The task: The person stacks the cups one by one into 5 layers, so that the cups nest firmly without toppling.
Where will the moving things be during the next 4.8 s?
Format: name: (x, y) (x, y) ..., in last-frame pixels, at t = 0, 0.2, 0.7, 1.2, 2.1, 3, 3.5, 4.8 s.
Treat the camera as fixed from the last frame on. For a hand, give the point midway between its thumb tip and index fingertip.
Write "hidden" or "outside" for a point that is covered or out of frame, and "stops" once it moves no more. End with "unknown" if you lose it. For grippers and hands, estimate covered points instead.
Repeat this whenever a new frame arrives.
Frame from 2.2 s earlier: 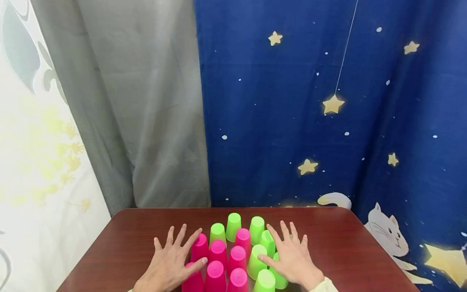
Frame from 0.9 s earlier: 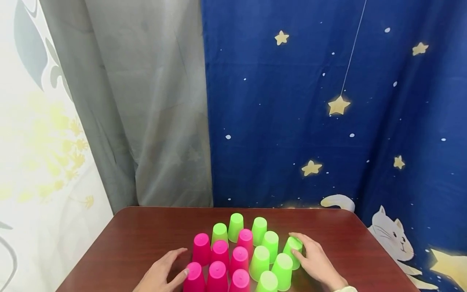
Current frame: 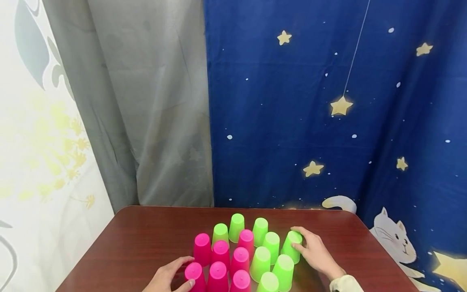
green plastic cup: (292, 247) (290, 242) (282, 229) (273, 214) (246, 207) (237, 208) stops
pink plastic cup: (195, 278) (195, 279) (194, 278) (194, 278) (195, 277) (196, 276) (185, 272) (199, 215)
left hand: (190, 272) (191, 274) (192, 276) (192, 275) (192, 275) (192, 275) (181, 265) (194, 209)
right hand: (287, 237) (286, 232) (277, 220) (267, 207) (240, 201) (231, 204) (232, 200) (270, 230)

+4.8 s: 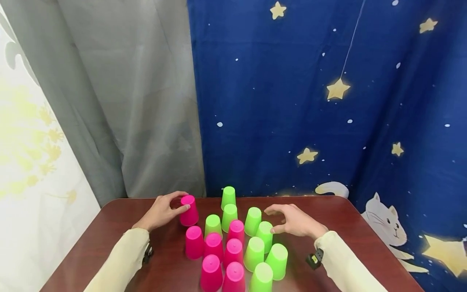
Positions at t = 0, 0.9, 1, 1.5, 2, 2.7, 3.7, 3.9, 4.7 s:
pink plastic cup: (188, 210) (206, 203) (207, 204) (212, 201) stops
green plastic cup: (277, 262) (277, 262) (277, 262) (277, 262) (276, 260) (284, 246) (271, 203) (265, 201) (249, 200)
left hand: (184, 203) (203, 196) (204, 197) (205, 196) (201, 195) (187, 207) (188, 233) (191, 234) (192, 236)
right hand: (263, 223) (272, 247) (273, 249) (274, 258) (274, 254) (283, 240) (268, 197) (262, 196) (246, 194)

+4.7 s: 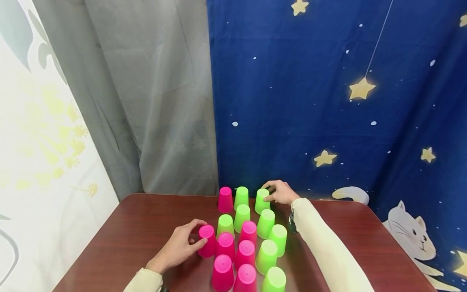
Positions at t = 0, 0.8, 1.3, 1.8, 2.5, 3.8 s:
pink plastic cup: (207, 241) (207, 241) (207, 240) (205, 239) (203, 214) (209, 200)
left hand: (204, 235) (204, 235) (204, 234) (202, 233) (199, 207) (203, 194)
right hand: (259, 196) (255, 194) (256, 194) (270, 200) (277, 234) (274, 234)

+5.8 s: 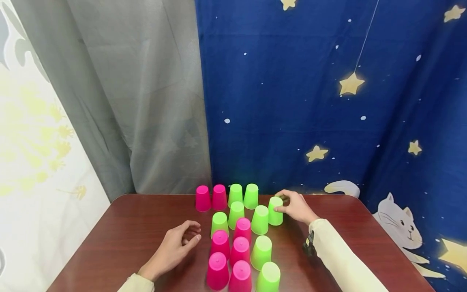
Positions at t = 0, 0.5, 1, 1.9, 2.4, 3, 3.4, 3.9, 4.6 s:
green plastic cup: (275, 211) (271, 202) (269, 198) stops
pink plastic cup: (217, 270) (217, 270) (218, 270) (217, 271) (201, 268) (192, 250) (193, 242) (196, 223) (204, 195)
left hand: (197, 234) (202, 251) (212, 264) (215, 266) (199, 262) (189, 243) (190, 233) (194, 214) (200, 187)
right hand: (271, 205) (267, 196) (267, 191) (265, 190) (265, 190) (267, 190) (272, 191) (270, 214) (257, 247)

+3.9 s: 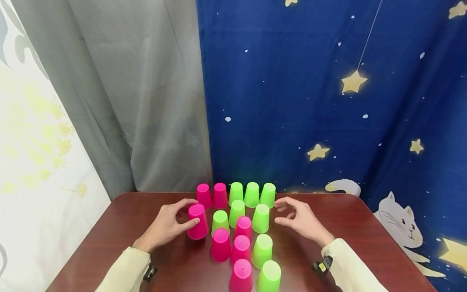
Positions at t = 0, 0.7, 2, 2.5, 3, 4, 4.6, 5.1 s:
pink plastic cup: (197, 221) (204, 193) (209, 179) stops
green plastic cup: (262, 251) (262, 251) (262, 252) (263, 250) (262, 243) (253, 208) (239, 189) (232, 176)
left hand: (194, 213) (201, 185) (204, 171) (195, 174) (194, 185) (216, 236) (217, 240) (218, 241)
right hand: (271, 213) (258, 246) (258, 246) (257, 245) (258, 237) (248, 202) (234, 180) (228, 169)

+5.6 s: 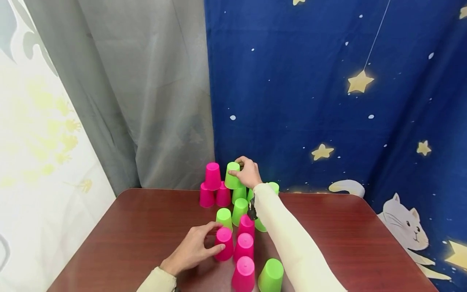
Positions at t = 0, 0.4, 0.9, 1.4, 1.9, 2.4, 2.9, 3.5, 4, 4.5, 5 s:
pink plastic cup: (224, 243) (224, 244) (223, 243) (220, 232) (224, 212) (229, 203) (233, 199) (240, 194) (243, 185) (249, 182) (249, 174)
left hand: (221, 239) (222, 239) (222, 236) (217, 225) (219, 206) (225, 196) (230, 192) (236, 187) (240, 178) (248, 175) (246, 166)
right hand: (227, 169) (227, 167) (241, 161) (255, 171) (258, 210) (261, 247) (266, 265) (268, 270) stops

